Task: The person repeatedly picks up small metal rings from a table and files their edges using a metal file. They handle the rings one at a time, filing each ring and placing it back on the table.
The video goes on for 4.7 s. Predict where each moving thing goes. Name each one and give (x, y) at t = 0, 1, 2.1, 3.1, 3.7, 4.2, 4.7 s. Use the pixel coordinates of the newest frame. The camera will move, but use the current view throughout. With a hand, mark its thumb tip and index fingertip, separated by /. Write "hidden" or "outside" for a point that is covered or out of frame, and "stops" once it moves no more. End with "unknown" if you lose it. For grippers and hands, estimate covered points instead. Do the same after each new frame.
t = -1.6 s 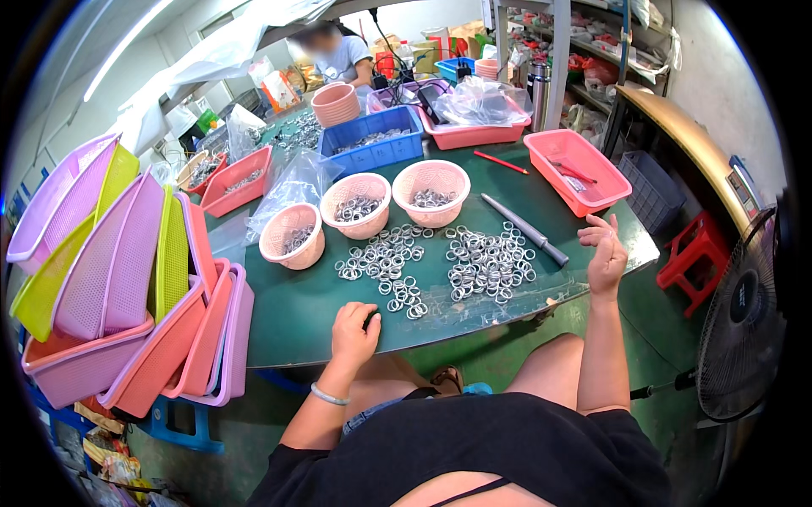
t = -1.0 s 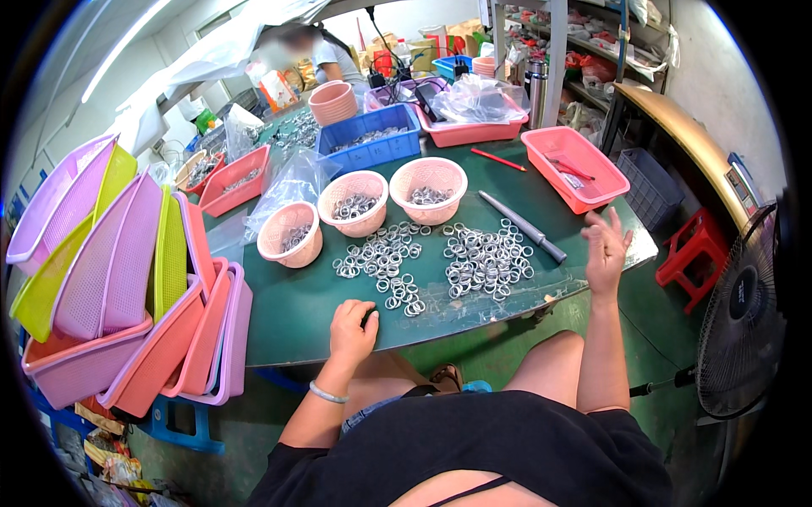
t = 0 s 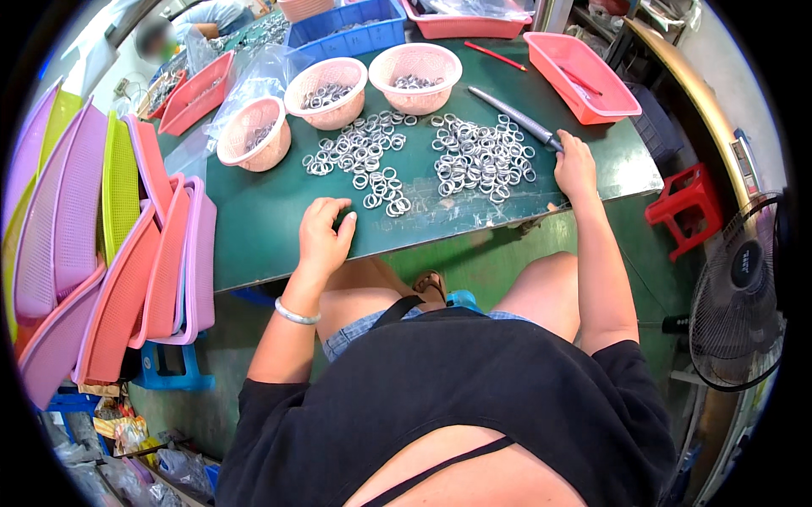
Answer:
tapered metal ring sizing rod: (519, 119) (465, 176) (451, 200) (420, 212) (413, 209) (410, 206) (409, 202)
small silver ring: hidden (358, 181) (349, 175) (370, 169) (395, 193) stops
left hand: (350, 216)/(348, 204) (359, 195)/(356, 172) (340, 180)/(351, 164) (373, 180)/(383, 162) (391, 204)/(395, 180) (395, 199)/(397, 191) (388, 205)/(392, 190)
right hand: (561, 152)/(561, 132) (510, 243)/(509, 238) (506, 254)/(510, 238) (483, 263)/(480, 273) (475, 259)/(472, 263) (472, 255)/(472, 251) (472, 255)/(470, 253)

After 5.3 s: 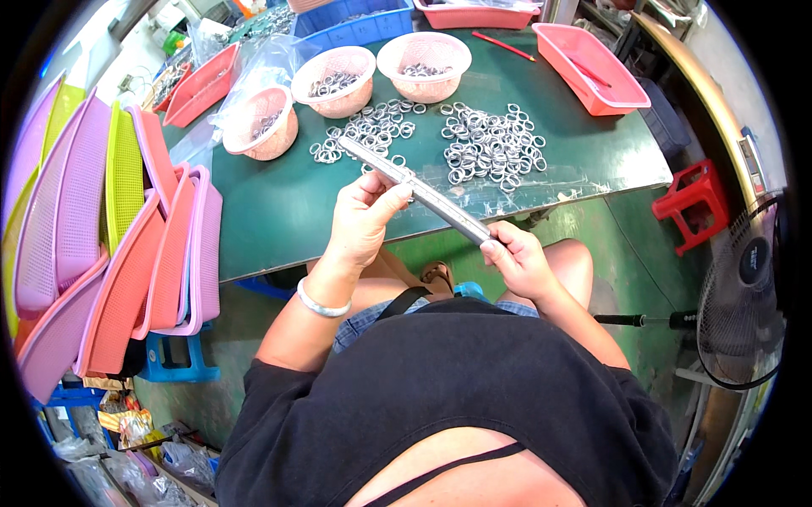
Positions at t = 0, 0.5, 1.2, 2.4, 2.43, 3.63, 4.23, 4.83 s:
tapered metal ring sizing rod: (421, 193) (458, 180) (470, 179) (442, 177) (442, 177) (469, 179) (456, 196) (443, 190)
small silver ring: (406, 181) (303, 88) hidden hidden hidden hidden hidden hidden
small silver ring: hidden hidden (397, 176) (427, 161) (427, 161) hidden hidden hidden
small silver ring: hidden hidden hidden hidden hidden (398, 163) (402, 140) (426, 172)
left hand: (407, 188)/(410, 178) (317, 85)/(317, 93) (398, 173)/(402, 165) (418, 169)/(429, 153) (418, 170)/(429, 154) (403, 167)/(392, 158) (401, 145)/(411, 128) (422, 178)/(427, 157)
right hand: (484, 245)/(481, 243) (507, 243)/(502, 248) (511, 236)/(504, 244) (494, 237)/(492, 236) (494, 238)/(491, 236) (510, 238)/(502, 248) (504, 249)/(502, 258) (497, 246)/(495, 246)

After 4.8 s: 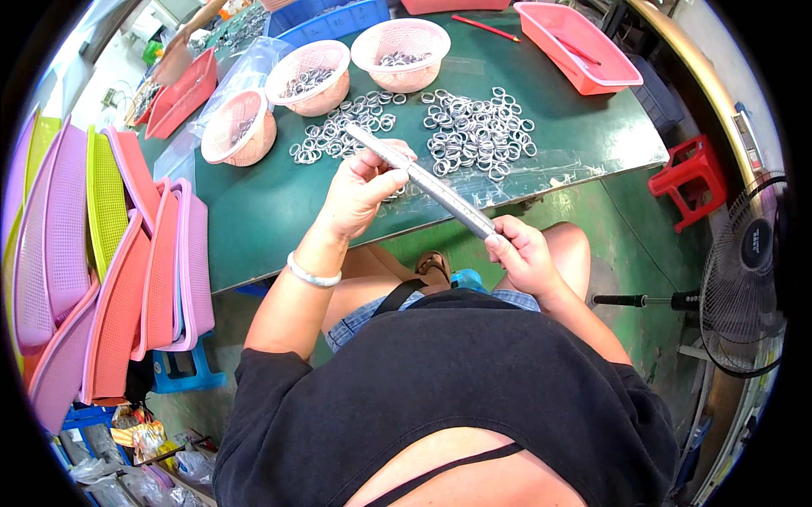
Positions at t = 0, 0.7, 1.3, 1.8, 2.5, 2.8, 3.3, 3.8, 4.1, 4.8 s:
tapered metal ring sizing rod: (428, 184) (456, 168) (439, 191) (426, 184) (430, 179) (429, 179) (452, 169) (445, 178) (429, 182) (429, 180)
small silver ring: hidden hidden (368, 136) (405, 167) (411, 163) (388, 145) hidden hidden hidden hidden
small silver ring: hidden hidden hidden hidden hidden hidden (360, 146) (364, 132) (388, 151) (393, 151)
left hand: (404, 174)/(407, 151) (354, 149)/(364, 124) (371, 147)/(374, 132) (402, 179)/(412, 158) (409, 180)/(414, 153) (379, 146)/(385, 141) (361, 153)/(367, 131) (362, 144)/(365, 133) (384, 159)/(394, 142) (385, 151)/(390, 143)
right hand: (488, 239)/(486, 239) (505, 228)/(498, 237) (493, 240)/(492, 249) (486, 238)/(485, 238) (488, 238)/(485, 237) (488, 237)/(486, 237) (501, 228)/(497, 236) (495, 235)/(494, 243) (486, 236)/(484, 242) (486, 235)/(483, 238)

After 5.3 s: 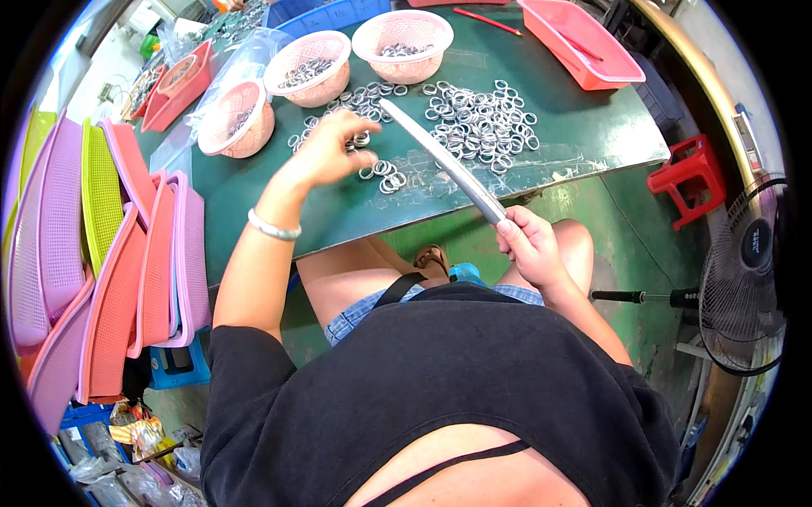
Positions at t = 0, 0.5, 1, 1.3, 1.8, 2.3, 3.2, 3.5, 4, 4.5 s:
tapered metal ring sizing rod: (449, 164) (439, 173) (429, 173) (429, 174) (424, 178) (460, 147) (440, 182) (422, 198) (414, 192) (414, 192)
small silver ring: hidden (367, 116) (401, 149) (402, 153) (396, 155) (221, 102) hidden hidden hidden hidden
small silver ring: hidden hidden hidden hidden hidden hidden (366, 163) (351, 142) (393, 181) (392, 180)
left hand: (366, 152)/(371, 124) (363, 124)/(373, 115) (401, 165)/(409, 143) (392, 160)/(401, 142) (389, 161)/(396, 145) (238, 97)/(228, 91) (367, 169)/(363, 164) (349, 149)/(341, 131) (388, 188)/(378, 141) (385, 190)/(392, 173)
right hand: (499, 223)/(498, 231) (493, 228)/(492, 236) (487, 230)/(485, 232) (488, 232)/(485, 232) (484, 232)/(482, 234) (494, 223)/(483, 226) (466, 241)/(468, 248) (465, 249)/(471, 259) (460, 249)/(470, 251) (458, 249)/(469, 250)

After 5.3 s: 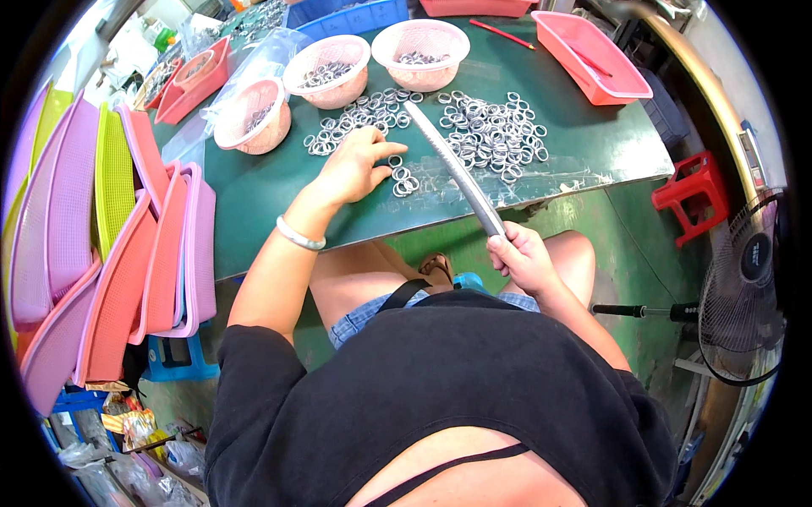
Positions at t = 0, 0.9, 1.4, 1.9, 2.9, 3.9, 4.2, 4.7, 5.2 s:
tapered metal ring sizing rod: (461, 172) (441, 191) (435, 192) (440, 185) (423, 196) (460, 179) (481, 177) (461, 192) (444, 196)
small silver ring: (395, 161) (422, 168) (413, 169) (240, 107) hidden hidden hidden hidden hidden
small silver ring: hidden hidden hidden hidden (399, 175) (389, 74) hidden hidden hidden
small silver ring: hidden hidden hidden hidden hidden hidden hidden (394, 163) (429, 178)
left hand: (386, 170)/(399, 150) (415, 174)/(422, 161) (406, 177)/(414, 161) (259, 99)/(247, 96) (384, 175)/(393, 160) (390, 77)/(393, 78) (402, 94)/(403, 85) (392, 173)/(398, 157) (430, 186)/(435, 173)
right hand: (490, 238)/(493, 251) (481, 250)/(488, 259) (477, 252)/(484, 259) (480, 248)/(484, 260) (469, 251)/(478, 261) (493, 243)/(496, 254) (506, 242)/(507, 254) (494, 251)/(497, 263) (483, 253)/(489, 261)

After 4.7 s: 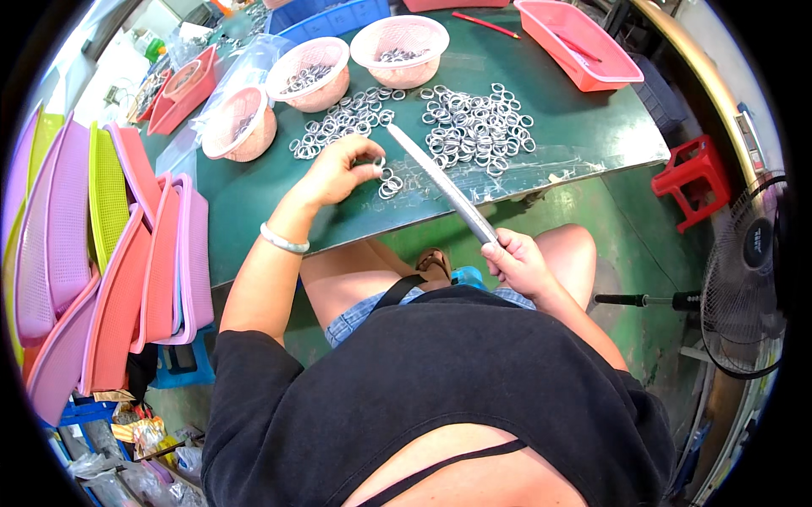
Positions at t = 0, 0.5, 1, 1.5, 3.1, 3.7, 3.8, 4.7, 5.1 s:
tapered metal ring sizing rod: (448, 188) (430, 192) (428, 188) (430, 183) (423, 187) (435, 177) (437, 175) (419, 202) (416, 192)
small silver ring: (379, 162) (412, 176) (410, 174) (301, 94) hidden hidden hidden hidden hidden
small silver ring: hidden hidden hidden hidden (396, 165) (233, 106) (233, 106) hidden hidden
small silver ring: hidden hidden hidden hidden hidden hidden hidden (345, 152) (404, 184)
left hand: (377, 172)/(383, 156) (413, 184)/(419, 170) (406, 190)/(414, 163) (313, 95)/(316, 94) (391, 177)/(401, 156) (249, 100)/(243, 96) (246, 102)/(238, 97) (339, 154)/(345, 146) (399, 190)/(404, 173)
right hand: (484, 246)/(488, 258) (472, 248)/(479, 256) (471, 247)/(479, 254) (471, 242)/(478, 251) (467, 245)/(474, 252) (475, 240)/(478, 248) (475, 239)/(477, 246) (462, 252)/(472, 260) (462, 248)/(471, 254)

